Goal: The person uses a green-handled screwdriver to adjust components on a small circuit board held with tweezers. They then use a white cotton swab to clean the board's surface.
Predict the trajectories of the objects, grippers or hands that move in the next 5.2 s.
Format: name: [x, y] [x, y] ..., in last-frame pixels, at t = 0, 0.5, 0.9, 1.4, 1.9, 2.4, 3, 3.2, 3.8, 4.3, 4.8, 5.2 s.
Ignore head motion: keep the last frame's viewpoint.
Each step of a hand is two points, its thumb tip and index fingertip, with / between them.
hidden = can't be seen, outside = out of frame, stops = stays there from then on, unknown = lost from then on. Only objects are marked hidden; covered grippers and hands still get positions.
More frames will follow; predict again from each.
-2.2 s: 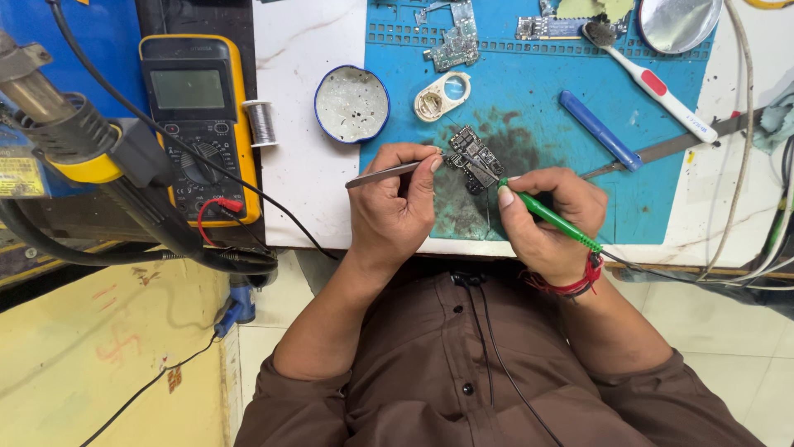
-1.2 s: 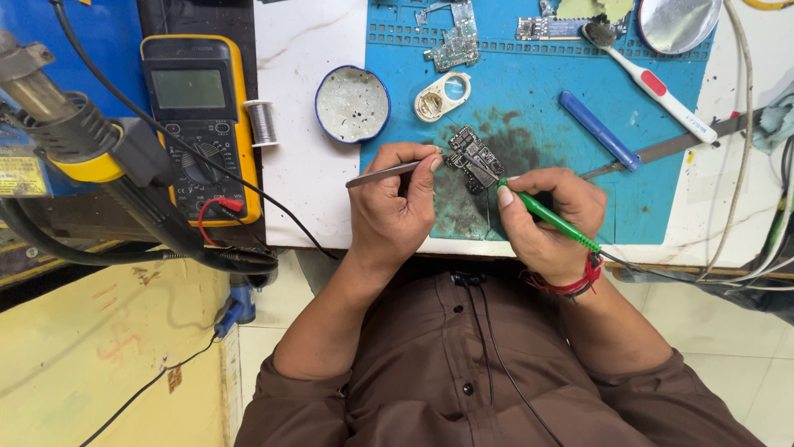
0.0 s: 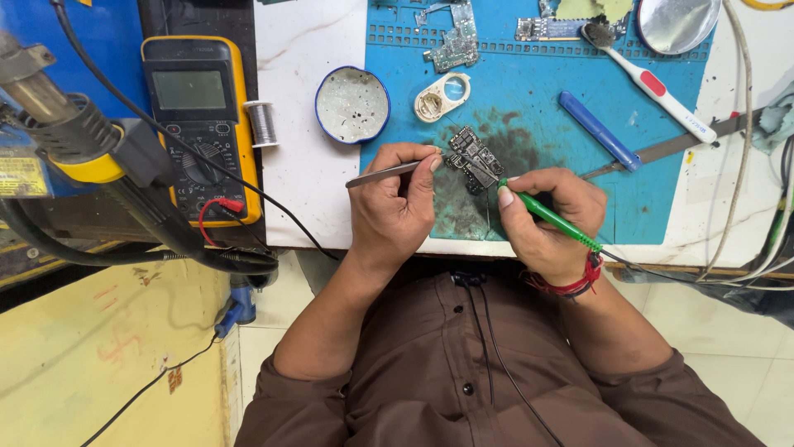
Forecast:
green-handled soldering tool: [536, 207] [536, 208] [535, 208] [535, 208] [535, 207] [536, 206] [537, 208] [538, 204] [518, 161] [504, 154] [508, 151] [541, 192]
right hand: [507, 188]/[515, 185] [506, 188]/[514, 184] [506, 188]/[514, 184] [507, 188]/[515, 184] [507, 188]/[515, 185] [508, 188]/[516, 184] [510, 190]/[518, 186] [508, 183]/[519, 174] [492, 173]/[495, 140] [479, 177]/[479, 135] [473, 176]/[487, 130] [526, 192]/[535, 169]

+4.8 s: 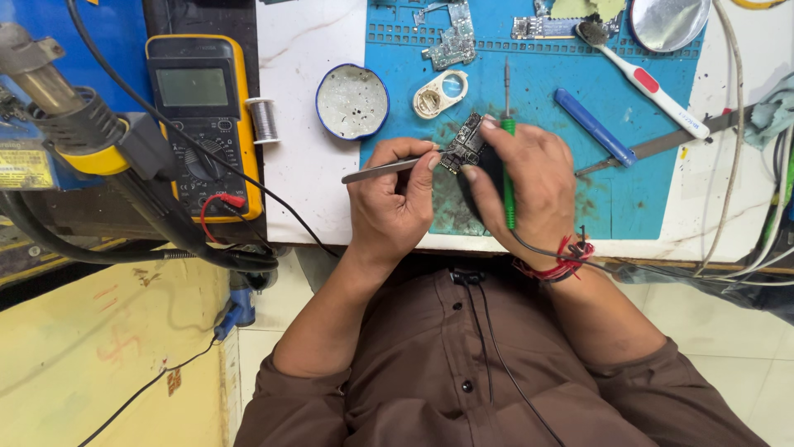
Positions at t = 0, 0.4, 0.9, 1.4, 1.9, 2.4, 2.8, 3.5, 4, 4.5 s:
green-handled soldering tool: [509, 147] [541, 188] [543, 217] [537, 212] [541, 218] [535, 216] stops
right hand: [474, 172]/[488, 126] [526, 188]/[536, 165] [520, 202]/[533, 199] [513, 197]/[523, 192] [513, 201]/[525, 200] [508, 200]/[516, 197] stops

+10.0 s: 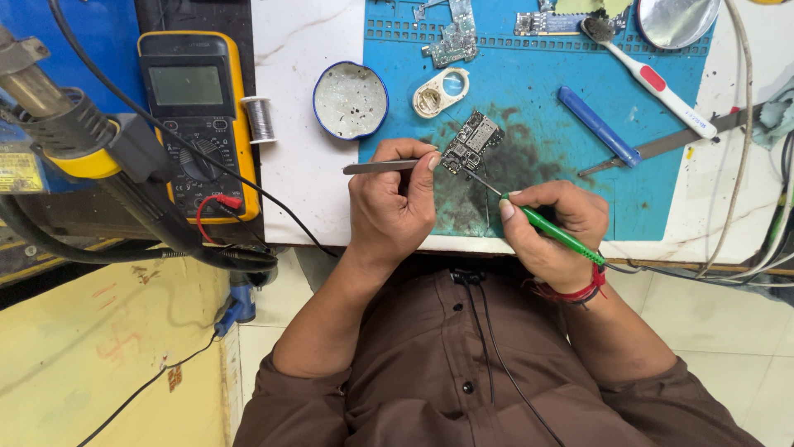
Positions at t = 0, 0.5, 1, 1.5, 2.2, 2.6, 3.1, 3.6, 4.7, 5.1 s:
green-handled soldering tool: [533, 217] [534, 217] [530, 219] [531, 219] [530, 218] [533, 219] [532, 218] [531, 218] [535, 219] [551, 205]
right hand: [509, 201]/[516, 199] [508, 201]/[516, 199] [505, 203]/[514, 199] [505, 202]/[514, 198] [505, 203]/[513, 199] [507, 203]/[515, 200] [506, 202]/[515, 199] [506, 202]/[515, 199] [511, 203]/[519, 200] [523, 190]/[531, 182]

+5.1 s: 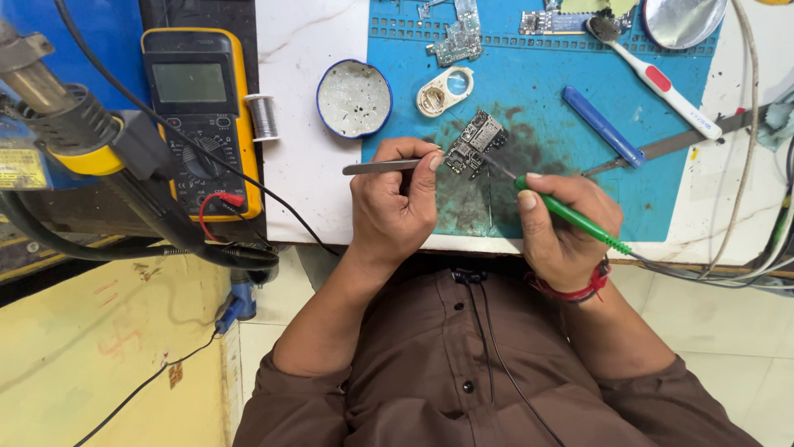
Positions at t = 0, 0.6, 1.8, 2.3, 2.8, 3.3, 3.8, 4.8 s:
green-handled soldering tool: [553, 205] [541, 211] stops
right hand: [525, 189]/[533, 181] [512, 194]/[518, 192] stops

